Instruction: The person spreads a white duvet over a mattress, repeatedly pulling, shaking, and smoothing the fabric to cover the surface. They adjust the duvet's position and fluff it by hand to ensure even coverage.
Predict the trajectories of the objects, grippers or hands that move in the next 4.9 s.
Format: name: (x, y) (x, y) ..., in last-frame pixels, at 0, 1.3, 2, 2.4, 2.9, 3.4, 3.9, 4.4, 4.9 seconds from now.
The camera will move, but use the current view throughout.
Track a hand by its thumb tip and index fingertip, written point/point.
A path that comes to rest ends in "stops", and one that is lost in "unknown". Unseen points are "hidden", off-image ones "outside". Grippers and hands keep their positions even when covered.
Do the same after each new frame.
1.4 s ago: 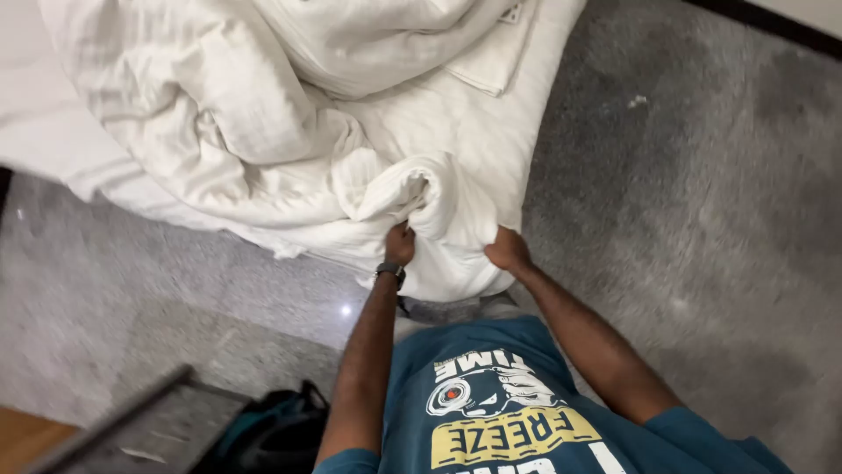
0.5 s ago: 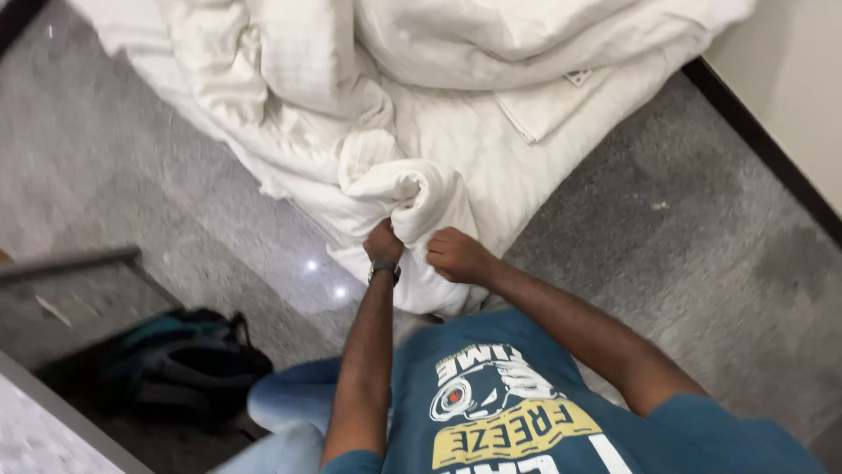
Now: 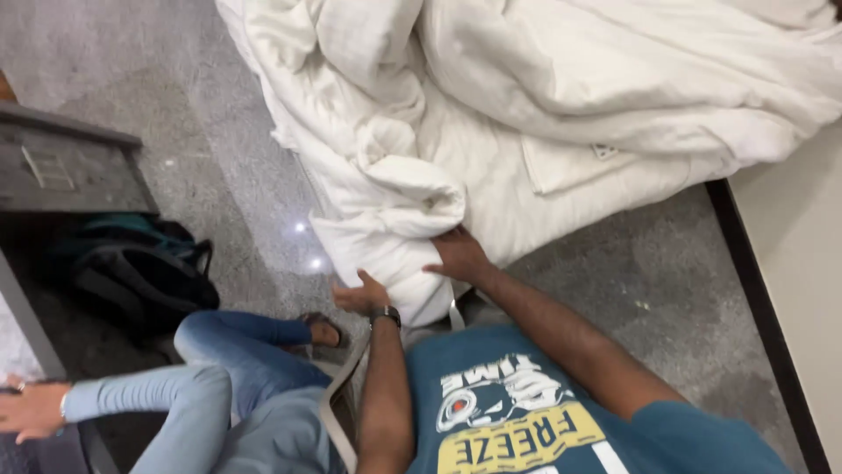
white duvet: (447, 118) (472, 121) (484, 126) (482, 130) (481, 124) (474, 132) (476, 131) (473, 129) (483, 122)
left hand: (360, 268)/(335, 286) (383, 291)/(384, 297) (425, 279)/(431, 285) (416, 288)/(388, 278) (417, 285)/(421, 278) (426, 290)/(424, 283) (443, 280)/(442, 281) (450, 267)/(450, 269) (479, 270)/(435, 257)
right hand: (421, 271)/(427, 235) (441, 243)/(443, 237) (459, 277)/(424, 275) (431, 252)/(426, 252) (437, 255)/(433, 257) (452, 251)/(434, 249) (457, 292)/(466, 257) (472, 271)/(465, 248) (474, 268)/(470, 247)

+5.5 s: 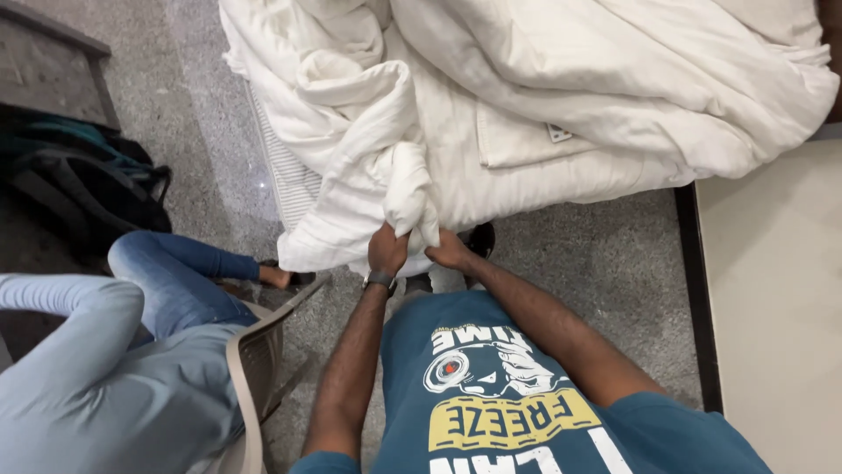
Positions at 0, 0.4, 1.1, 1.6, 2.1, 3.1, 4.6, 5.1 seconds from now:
white duvet: (454, 86) (462, 87) (463, 89) (460, 83) (464, 85) (481, 88) (493, 96) (483, 85)
left hand: (407, 224)/(398, 224) (421, 216)/(401, 209) (460, 238)/(397, 226) (420, 218)/(417, 216) (435, 185)/(430, 185) (478, 257)/(466, 240) (491, 253)/(485, 227) (494, 169)/(473, 173)
right hand: (425, 253)/(423, 240) (438, 245)/(437, 232) (448, 233)/(455, 208) (455, 263)/(469, 229) (472, 247)/(475, 247) (506, 234)/(495, 216) (555, 227)/(538, 230) (554, 209)/(568, 196)

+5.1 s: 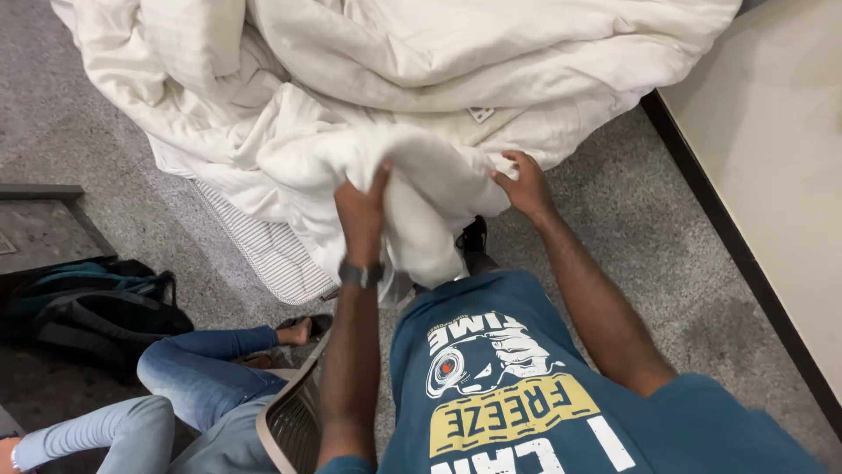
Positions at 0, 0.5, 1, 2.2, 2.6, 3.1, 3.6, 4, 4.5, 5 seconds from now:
white duvet: (362, 92) (357, 64) (355, 26) (348, 67) (343, 79) (337, 81) (341, 82) (345, 81) (343, 83) (365, 79)
left hand: (391, 170)/(382, 178) (425, 142)/(375, 101) (473, 160)/(490, 128) (470, 205)/(462, 201) (468, 209)/(463, 200) (468, 205)/(459, 198) (463, 209)/(457, 197) (463, 195)/(460, 190) (478, 221)/(483, 194) (472, 210)/(457, 208)
right hand: (492, 174)/(502, 155) (468, 217)/(485, 197) (459, 212)/(473, 201) (470, 207)/(475, 182) (463, 211)/(462, 195) (475, 214)/(474, 207) (483, 196)/(476, 200) (465, 222)/(468, 206) (478, 188)/(464, 203) (484, 192)/(490, 214)

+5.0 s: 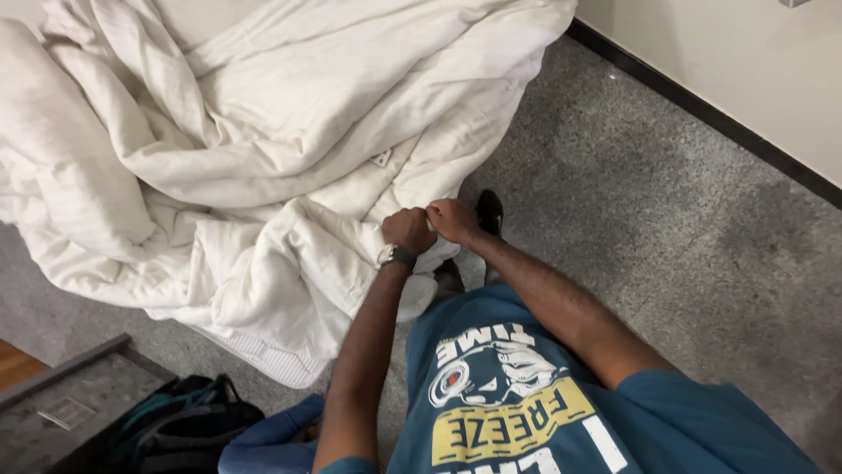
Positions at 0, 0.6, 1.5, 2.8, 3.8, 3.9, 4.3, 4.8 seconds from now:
white duvet: (270, 171) (272, 175) (274, 164) (268, 165) (261, 175) (256, 178) (256, 198) (267, 197)
left hand: (430, 224)/(419, 227) (392, 206)/(392, 185) (393, 177)/(400, 167) (452, 223)/(438, 225) (430, 211)/(421, 235) (424, 209)/(417, 237) (382, 187)/(373, 194) (373, 182)/(364, 193)
right hand: (429, 204)/(445, 221) (432, 178)/(435, 183) (453, 191)/(452, 153) (461, 149)/(481, 155) (479, 143)/(481, 145) (479, 141)/(481, 143) (470, 132)/(472, 133) (433, 198)/(433, 192)

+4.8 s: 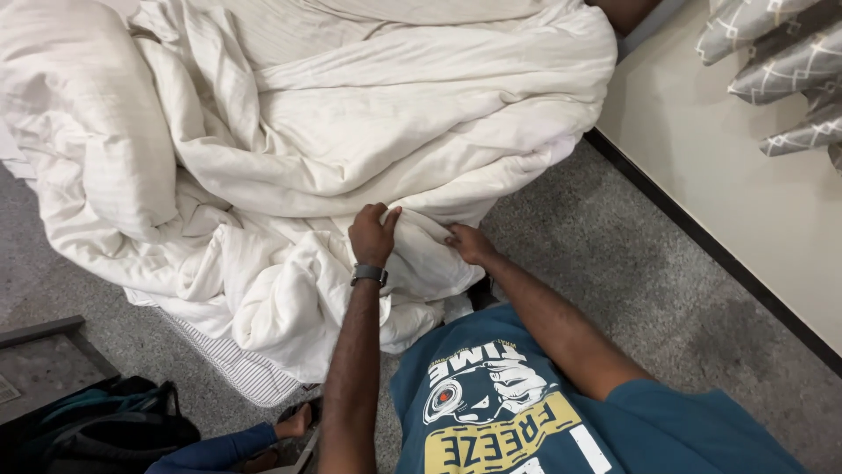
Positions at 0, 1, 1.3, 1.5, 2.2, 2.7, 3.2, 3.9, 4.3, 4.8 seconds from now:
white duvet: (296, 198) (297, 202) (295, 200) (292, 198) (313, 199) (300, 216) (312, 148) (305, 159) (303, 166) (316, 158)
left hand: (399, 208)/(387, 216) (460, 226)/(449, 207) (465, 211)/(467, 186) (436, 204)/(440, 190) (438, 245)/(413, 231) (358, 328)/(320, 345) (121, 82)/(99, 71) (435, 210)/(445, 192) (461, 208)/(456, 205) (463, 219)/(465, 218)
right hand: (444, 238)/(445, 233) (499, 192)/(495, 202) (478, 184)/(473, 194) (490, 206)/(486, 205) (450, 218)/(461, 224) (463, 211)/(459, 220) (465, 209)/(469, 196) (497, 225)/(494, 219) (510, 218)/(507, 220) (498, 187)/(502, 209)

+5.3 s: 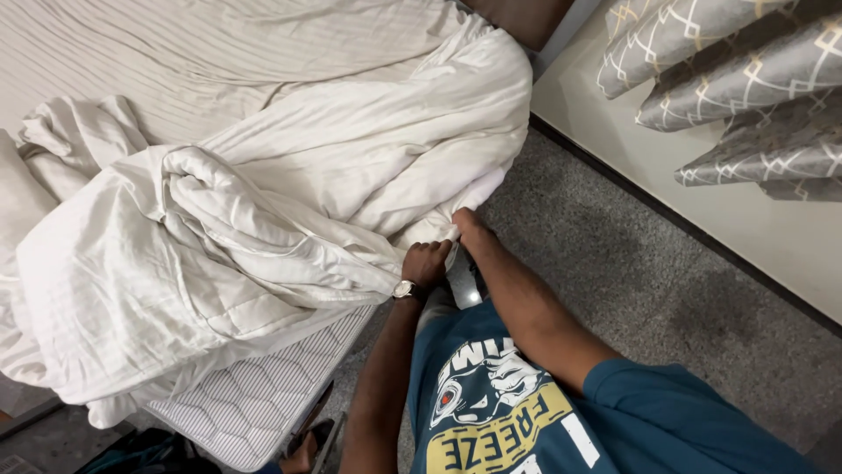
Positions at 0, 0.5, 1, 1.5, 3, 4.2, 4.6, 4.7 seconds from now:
white duvet: (270, 230) (273, 241) (263, 244) (265, 210) (259, 233) (266, 246) (273, 243) (281, 241)
left hand: (440, 253)/(444, 250) (436, 243)/(437, 252) (380, 206)/(374, 207) (394, 199)/(389, 186) (419, 253)/(422, 238) (430, 227)/(432, 222) (437, 261)/(434, 248) (439, 265)/(438, 253)
right hand: (451, 219)/(457, 219) (444, 198)/(449, 197) (458, 209)/(459, 211) (461, 162)/(475, 169) (481, 162)/(486, 154) (468, 236)/(469, 226) (511, 182)/(511, 155) (512, 167)/(501, 140)

